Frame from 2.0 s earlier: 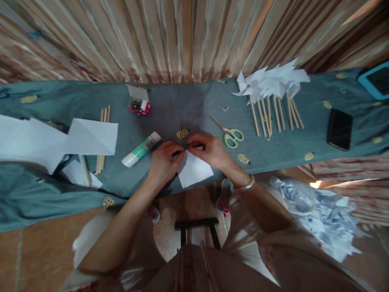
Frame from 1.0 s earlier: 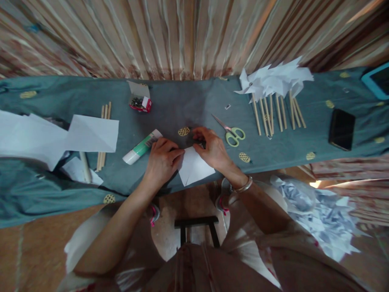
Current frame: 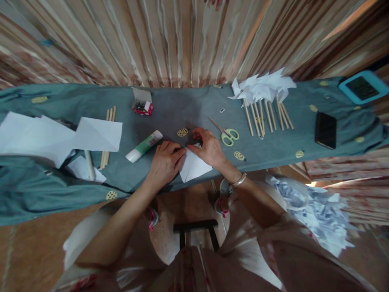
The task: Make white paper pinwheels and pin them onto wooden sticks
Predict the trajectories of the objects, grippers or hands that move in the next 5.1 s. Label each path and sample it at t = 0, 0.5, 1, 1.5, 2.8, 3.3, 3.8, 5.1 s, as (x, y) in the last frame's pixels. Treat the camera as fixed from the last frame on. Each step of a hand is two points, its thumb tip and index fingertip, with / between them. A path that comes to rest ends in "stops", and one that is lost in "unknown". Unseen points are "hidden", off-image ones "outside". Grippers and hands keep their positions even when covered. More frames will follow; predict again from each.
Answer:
white paper square with diagonal slits: (194, 165) (193, 164) (195, 164) (192, 163) (187, 166) (184, 165) (185, 164) (195, 179)
green and white glue stick: (145, 145) (145, 145) (145, 145) (145, 145) (145, 145) (145, 145) (145, 145) (196, 162)
white glue stick cap: (132, 156) (132, 156) (132, 156) (132, 156) (132, 156) (132, 156) (132, 156) (179, 180)
left hand: (184, 156)/(186, 152) (177, 156)/(179, 155) (183, 169)/(190, 159) (185, 174)/(189, 164) (183, 175)/(186, 163) (181, 179)/(183, 165) (171, 181)/(177, 170) (196, 182)/(195, 164)
right hand: (189, 146)/(190, 134) (199, 143)/(192, 134) (210, 147)/(200, 145) (196, 175)/(192, 167) (190, 156)/(189, 154) (190, 157)/(188, 153) (191, 157)/(189, 154) (191, 169)/(185, 163)

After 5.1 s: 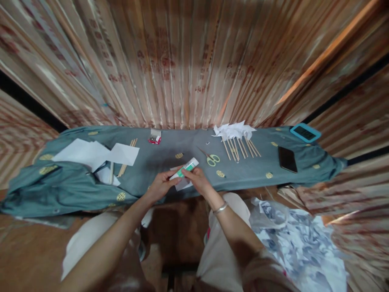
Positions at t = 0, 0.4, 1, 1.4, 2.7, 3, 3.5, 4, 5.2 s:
green and white glue stick: (185, 170) (198, 162) (200, 161) (195, 164) (188, 164) (186, 166) (186, 169) (190, 167) (188, 166)
white glue stick cap: (173, 177) (167, 170) (159, 170) stops
left hand: (184, 179)/(186, 174) (173, 172)/(173, 166) (183, 183)/(187, 175) (183, 196)/(187, 183) stops
right hand: (181, 171)/(179, 172) (196, 158)/(194, 162) (194, 163)/(197, 167) (187, 172)/(192, 172) (181, 173)/(187, 173) (180, 174)/(186, 173) (181, 177)/(187, 175) (184, 175)/(190, 174) (181, 174)/(187, 174)

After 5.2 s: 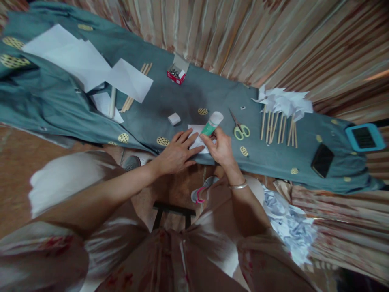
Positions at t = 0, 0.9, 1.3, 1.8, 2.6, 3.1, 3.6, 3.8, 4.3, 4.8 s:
white paper square with diagonal slits: (198, 138) (199, 138) (200, 139) (199, 138) (215, 137) stops
green and white glue stick: (211, 126) (213, 129) (216, 127) (213, 124) (237, 119) (225, 118) (211, 122) (211, 122) (208, 123) (202, 124)
white glue stick cap: (174, 119) (174, 119) (174, 119) (174, 119) (174, 119) (175, 119) (189, 122) (190, 123) (191, 123) (189, 126)
left hand: (195, 161)/(203, 149) (194, 161)/(204, 149) (194, 161)/(203, 149) (195, 162)/(204, 149) (194, 148)/(202, 134) (176, 124)/(175, 117) (187, 129)/(188, 120) stops
right hand: (200, 134)/(206, 136) (202, 138)/(208, 139) (205, 136)/(211, 137) (202, 132)/(208, 134) (238, 115)/(229, 124) (222, 117)/(218, 120) (216, 118)/(212, 120) (217, 119)/(211, 121) (212, 119)/(206, 122) (206, 121)/(198, 125)

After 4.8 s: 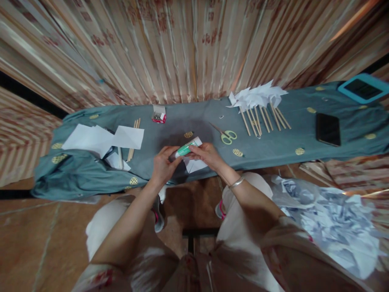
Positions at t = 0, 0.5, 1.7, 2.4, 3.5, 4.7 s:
green and white glue stick: (188, 148) (165, 145) stops
white glue stick cap: (178, 154) (157, 152) stops
left hand: (182, 156)/(181, 149) (161, 151)/(160, 145) (199, 171)/(201, 170) (198, 175)/(203, 169) stops
right hand: (189, 146)/(187, 150) (205, 162)/(201, 158) (207, 169)/(206, 171) (206, 165)/(206, 168) (205, 163)/(207, 167) (207, 165)/(197, 164)

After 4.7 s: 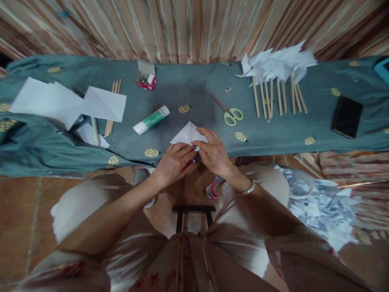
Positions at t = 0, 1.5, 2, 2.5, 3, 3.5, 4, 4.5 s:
left hand: (192, 161)/(198, 154) (169, 142)/(176, 140) (170, 137)/(176, 136) (181, 153)/(184, 142) (184, 156)/(186, 151) (177, 152)/(181, 148) (185, 159)/(188, 156) (185, 159)/(188, 159)
right hand: (202, 148)/(190, 145) (208, 144)/(195, 134) (201, 151)/(193, 139) (198, 153)/(191, 143) (196, 152)/(192, 146) (183, 155)/(181, 155) (195, 151)/(191, 152) (193, 146)/(190, 146)

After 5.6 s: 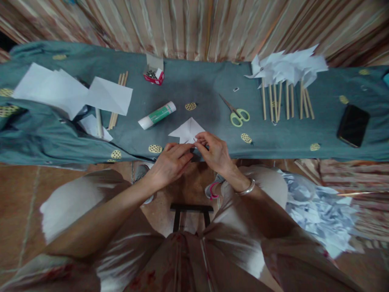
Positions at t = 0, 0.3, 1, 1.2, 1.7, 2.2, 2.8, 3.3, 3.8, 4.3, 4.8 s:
left hand: (189, 160)/(193, 158) (188, 160)/(192, 158) (190, 160)/(192, 157) (190, 160)/(192, 157) (190, 160)/(192, 157) (190, 160)/(192, 157) (191, 158)/(194, 152) (175, 144)/(183, 141) (194, 145)/(193, 147) (192, 145)/(193, 147) (186, 148)/(190, 148)
right hand: (196, 143)/(194, 140) (196, 143)/(193, 139) (196, 142)/(192, 140) (196, 142)/(192, 140) (194, 142)/(188, 142) (190, 145)/(186, 145) (200, 128)/(196, 119) (204, 130)/(199, 125) (206, 137)/(197, 130) (205, 148)/(198, 138) (196, 151)/(193, 146)

